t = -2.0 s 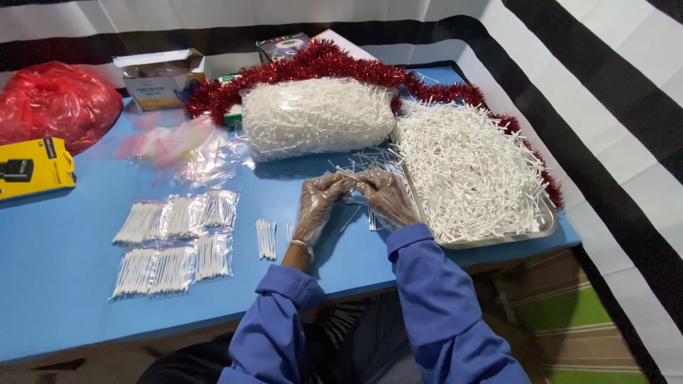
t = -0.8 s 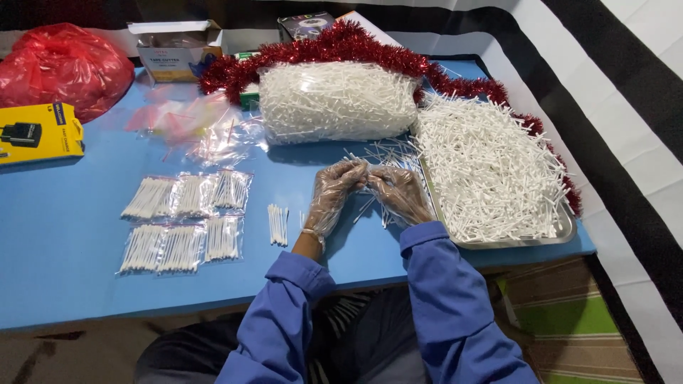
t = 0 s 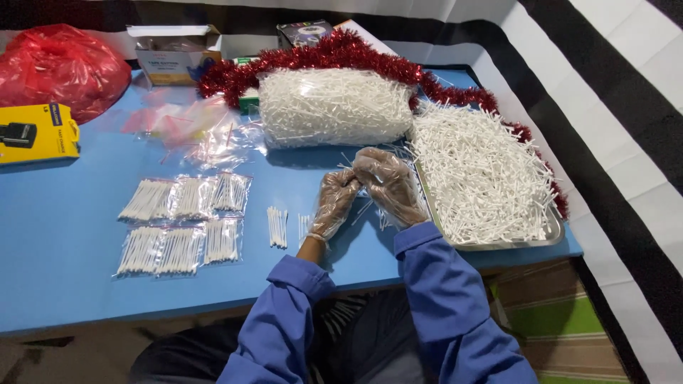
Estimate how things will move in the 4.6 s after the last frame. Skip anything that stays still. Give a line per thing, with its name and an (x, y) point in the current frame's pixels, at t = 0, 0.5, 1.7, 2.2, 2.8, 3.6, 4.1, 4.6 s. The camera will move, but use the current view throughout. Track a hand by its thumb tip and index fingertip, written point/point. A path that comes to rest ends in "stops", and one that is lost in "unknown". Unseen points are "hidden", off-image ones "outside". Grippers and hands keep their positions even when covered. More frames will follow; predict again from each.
left hand: (359, 180)/(365, 180) (353, 165)/(352, 164) (356, 169)/(350, 162) (356, 168)/(352, 166) (358, 172)/(356, 170) (366, 181)/(362, 175) stops
right hand: (353, 173)/(353, 159) (378, 172)/(374, 172) (365, 181)/(362, 179) (383, 197)/(386, 196) (391, 173)/(382, 174) (369, 174)/(369, 167) (389, 195)/(390, 197) (390, 181)/(386, 178)

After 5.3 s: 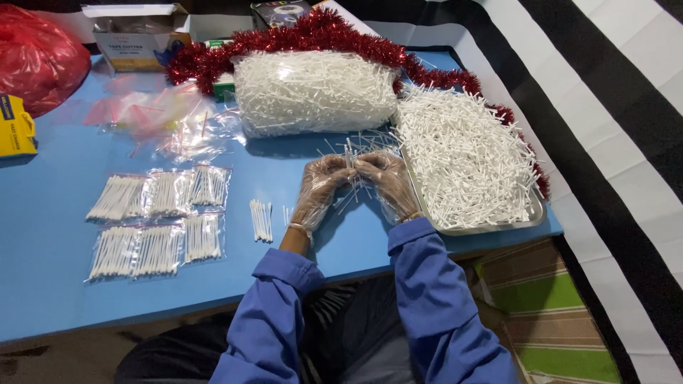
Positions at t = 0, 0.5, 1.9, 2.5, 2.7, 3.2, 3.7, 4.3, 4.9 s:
small bunch of white cotton swabs: (349, 159) (355, 160) (357, 165) (357, 166) (357, 169) (354, 168) (332, 164) (308, 204) (310, 222)
left hand: (353, 172)/(348, 163) (359, 171)/(355, 161) (361, 178)/(358, 163) (362, 181)/(361, 164) (363, 181)/(362, 163) (364, 177)/(361, 157) (338, 168)/(326, 127) (304, 217)/(293, 196) (311, 243)/(302, 233)
right hand: (354, 163)/(356, 162) (362, 164)/(365, 160) (364, 172)/(365, 167) (362, 169)/(365, 142) (356, 170)/(359, 154) (355, 169)/(357, 156) (332, 157)/(338, 157) (309, 201)/(313, 203) (309, 226)/(311, 216)

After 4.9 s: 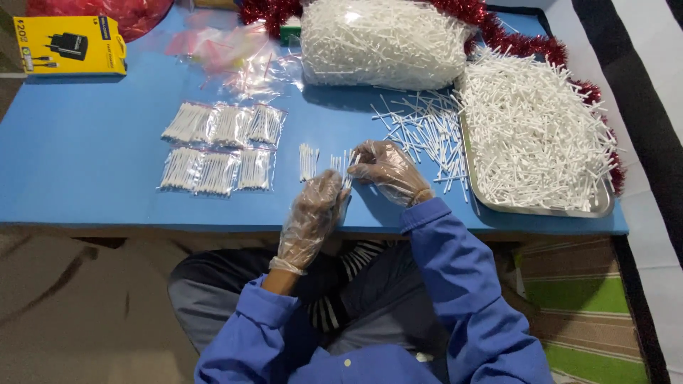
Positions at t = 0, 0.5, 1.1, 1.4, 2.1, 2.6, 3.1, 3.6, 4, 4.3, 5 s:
small bunch of white cotton swabs: (350, 171) (355, 176) (356, 170) (350, 168) (310, 161) (298, 159) (292, 158) (288, 153) (284, 127) stops
left hand: (348, 189)/(342, 178) (354, 194)/(344, 180) (350, 188)/(345, 179) (349, 187)/(345, 179) (348, 190)/(344, 178) (349, 191)/(343, 180) (351, 192)/(344, 178) (337, 186)/(346, 170) (303, 147)/(310, 137) (291, 122)/(290, 101) (286, 87)/(288, 81)
right hand: (349, 172)/(352, 165) (349, 161)/(351, 153) (350, 152)/(352, 147) (346, 155)/(350, 149) (341, 153)/(343, 139) (337, 157)/(339, 149) (339, 155)/(341, 145) (349, 133)/(343, 133) (333, 100)/(347, 117) (313, 96)/(318, 102) (283, 79)/(283, 76)

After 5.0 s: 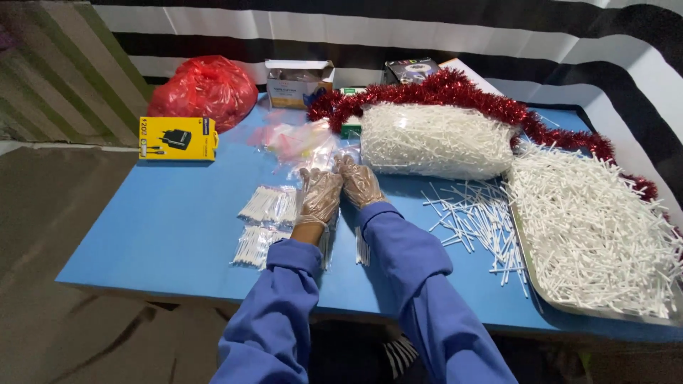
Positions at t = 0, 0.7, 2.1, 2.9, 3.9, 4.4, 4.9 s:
small clear zip bag: hidden (337, 159) (388, 178) (385, 178) (377, 171) (381, 168) (375, 168)
left hand: (341, 178)/(343, 172) (339, 169)/(335, 147) (351, 178)/(372, 168) (388, 179)/(374, 165) (390, 181)/(385, 179) stops
right hand: (339, 171)/(339, 167) (343, 167)/(344, 165) (406, 182)/(396, 182) (398, 190)/(399, 191) (387, 192)/(384, 188) stops

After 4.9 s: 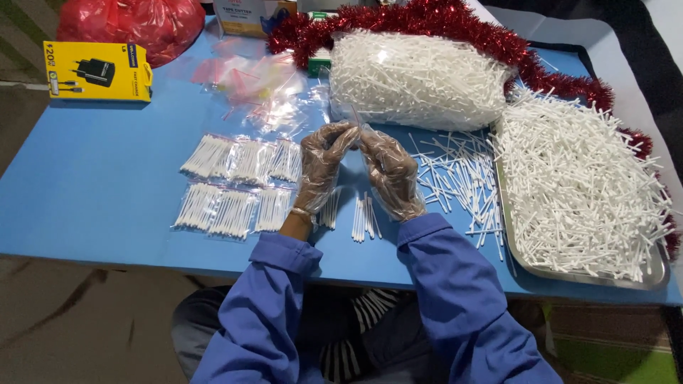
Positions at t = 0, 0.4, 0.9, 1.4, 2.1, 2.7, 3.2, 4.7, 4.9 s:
small clear zip bag: (346, 117) (346, 121) (350, 120) (354, 122) (362, 125) (368, 128) (373, 132) stops
left hand: (359, 130)/(354, 128) (366, 136)/(363, 135) (366, 137)/(362, 139) (361, 138)/(358, 137) (362, 136)/(363, 135) (365, 143)/(365, 140) (368, 144)/(367, 144) (372, 146)/(368, 145) (366, 144)/(365, 148)
right hand: (361, 148)/(357, 138) (365, 145)/(362, 138) (366, 143)/(355, 146) (367, 142)/(363, 143) (372, 141)/(370, 144) (369, 147)/(366, 148) (370, 145)/(367, 147) (376, 148)/(369, 154) (370, 149)/(365, 152)

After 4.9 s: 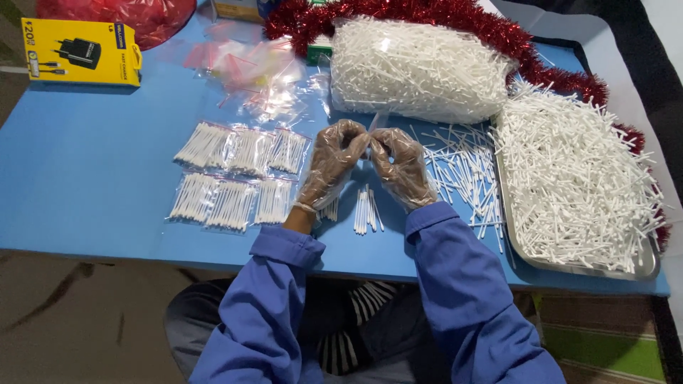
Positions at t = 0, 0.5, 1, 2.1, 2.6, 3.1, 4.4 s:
small clear zip bag: (377, 125) (373, 121) (367, 119) (371, 126) (370, 173) (356, 206) (343, 201)
left hand: (368, 135)/(367, 139) (361, 135)/(364, 139) (361, 133)/(358, 134) (360, 125)/(360, 148) (357, 151)/(359, 155) (337, 204)/(356, 167) (336, 198)/(326, 209)
right hand: (372, 140)/(367, 143) (380, 138)/(372, 145) (370, 150)/(367, 147) (386, 151)/(379, 134) (388, 179)/(379, 173) (380, 198)/(373, 189) (376, 200)/(379, 199)

